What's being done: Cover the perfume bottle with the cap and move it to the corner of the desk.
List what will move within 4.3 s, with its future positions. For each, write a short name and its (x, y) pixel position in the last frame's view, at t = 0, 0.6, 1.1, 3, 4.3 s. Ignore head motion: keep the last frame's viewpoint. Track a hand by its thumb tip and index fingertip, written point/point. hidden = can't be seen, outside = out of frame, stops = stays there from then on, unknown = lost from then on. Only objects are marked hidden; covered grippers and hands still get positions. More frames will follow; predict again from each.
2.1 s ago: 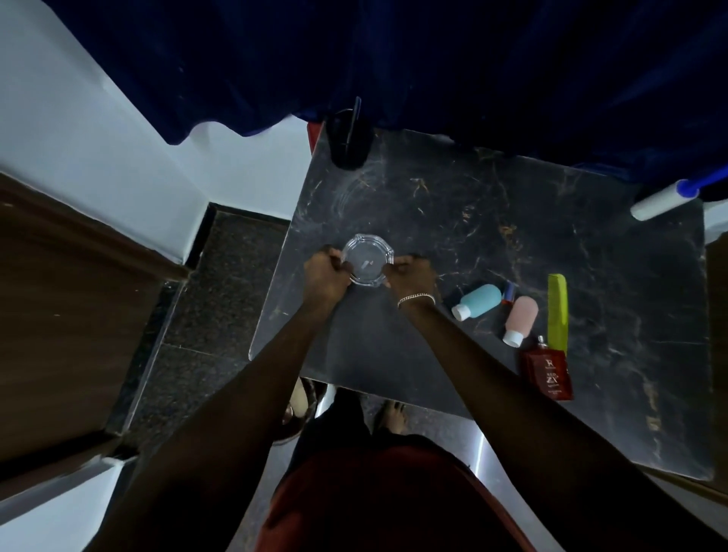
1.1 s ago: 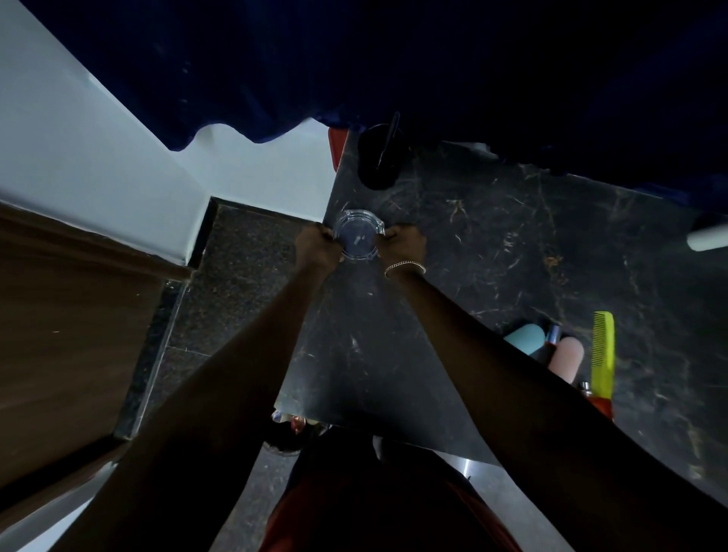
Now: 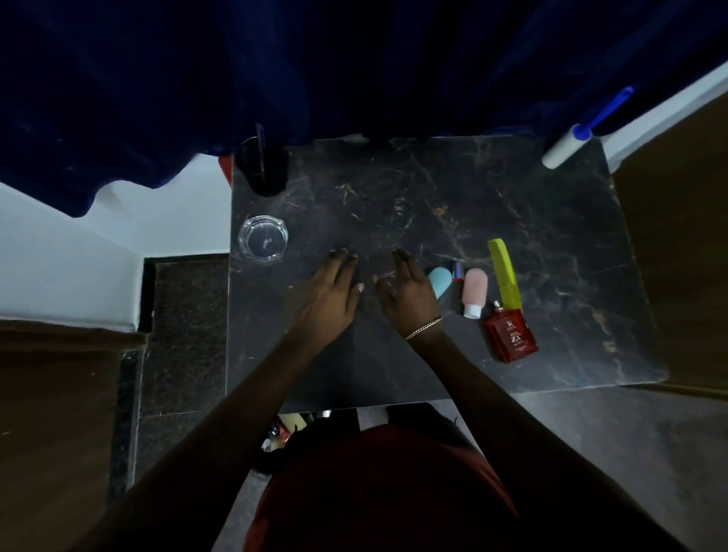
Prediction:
red perfume bottle: (511, 335) (511, 335) (511, 329) (403, 277) (363, 264)
silver perfume cap: (458, 271) (458, 271) (458, 271) (453, 238) (365, 214)
left hand: (356, 283)/(349, 259) (486, 326)/(473, 300) (514, 336)/(504, 344) (413, 277)/(396, 262) (367, 260)/(358, 251)
right hand: (379, 281)/(394, 257) (507, 312)/(516, 301) (517, 341)/(528, 338) (455, 225)/(458, 230) (365, 228)/(363, 205)

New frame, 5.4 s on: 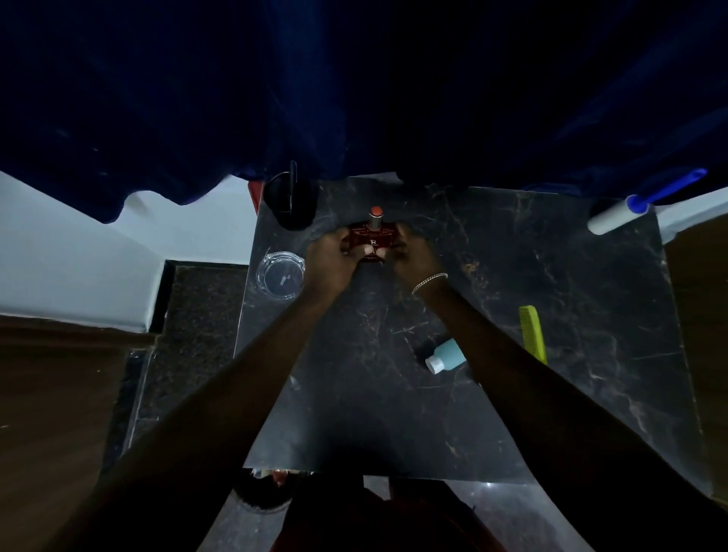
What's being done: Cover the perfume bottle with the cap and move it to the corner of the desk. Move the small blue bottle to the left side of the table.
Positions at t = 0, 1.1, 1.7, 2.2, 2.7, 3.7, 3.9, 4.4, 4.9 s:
red perfume bottle: (372, 239) (357, 208) stops
silver perfume cap: (375, 216) (358, 188) stops
small blue bottle: (448, 356) (448, 356) (448, 356) (448, 356) (455, 352) (388, 278) (367, 259) (354, 253) (353, 258)
left hand: (369, 246)/(358, 237) (347, 212)/(343, 199) (352, 229)/(340, 218) (414, 324)/(392, 290) (459, 372)/(443, 342) (388, 308)/(377, 296) (366, 282)/(354, 270) (342, 268)/(341, 254) (347, 271)/(340, 252)
right hand: (381, 252)/(384, 232) (370, 213)/(369, 193) (374, 242)/(391, 199) (445, 329)/(456, 288) (469, 360)/(475, 333) (398, 295)/(399, 286) (377, 276)/(381, 268) (364, 264)/(362, 251) (357, 273)/(363, 251)

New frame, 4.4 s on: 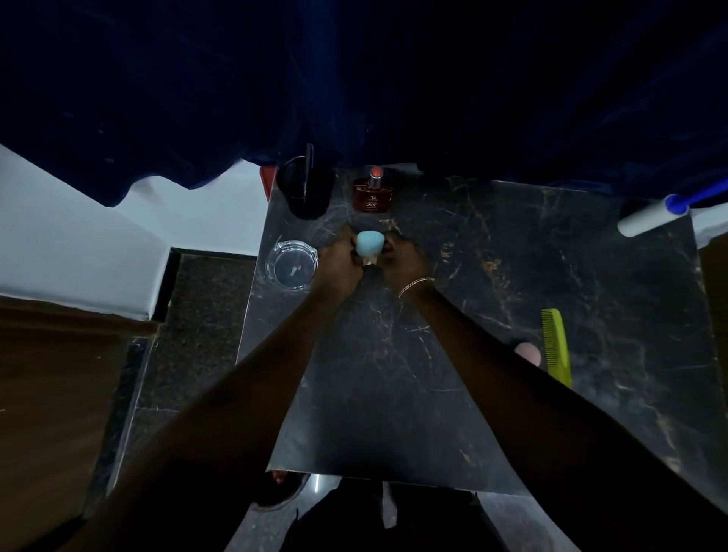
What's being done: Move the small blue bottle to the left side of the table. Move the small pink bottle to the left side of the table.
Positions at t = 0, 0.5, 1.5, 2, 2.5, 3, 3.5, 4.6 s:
small pink bottle: (527, 355) (527, 355) (534, 379) (526, 369) (485, 343) (382, 292) (362, 296) (362, 300)
left hand: (357, 260)/(357, 245) (362, 263)/(355, 243) (493, 387)/(476, 348) (513, 378)/(502, 373) (482, 368)/(471, 363) (375, 311)/(368, 297) (358, 312)/(352, 287) (355, 370)/(344, 338)
right hand: (380, 256)/(378, 243) (372, 266)/(379, 243) (541, 395)/(553, 372) (529, 387)/(530, 392) (491, 367)/(499, 365) (387, 312)/(392, 302) (376, 310)/(377, 295) (393, 366)/(409, 329)

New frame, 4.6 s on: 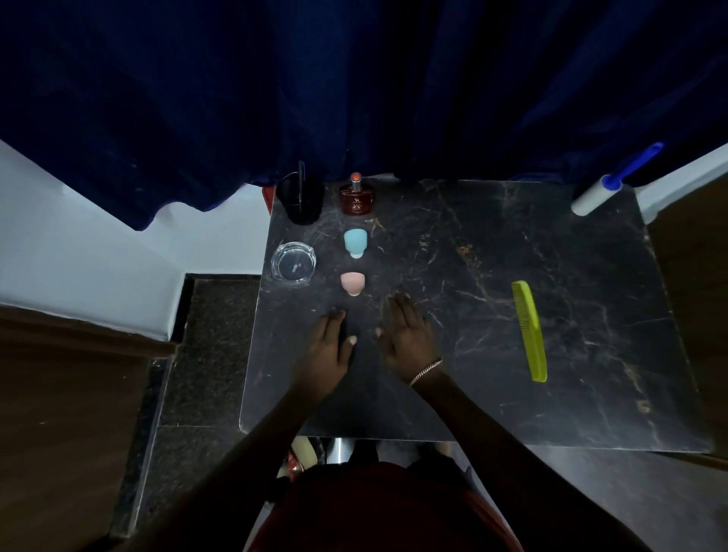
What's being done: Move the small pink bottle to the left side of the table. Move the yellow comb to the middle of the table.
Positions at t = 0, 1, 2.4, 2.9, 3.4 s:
yellow comb: (530, 331) (535, 330) (430, 272) (403, 251) (403, 247)
left hand: (350, 339)/(339, 315) (538, 340)/(520, 323) (423, 279)/(428, 275) (407, 262)/(403, 259) (412, 261)/(400, 257)
right hand: (382, 332)/(393, 302) (545, 348)/(555, 336) (446, 294)/(445, 283) (413, 269)/(411, 262) (419, 263)/(418, 257)

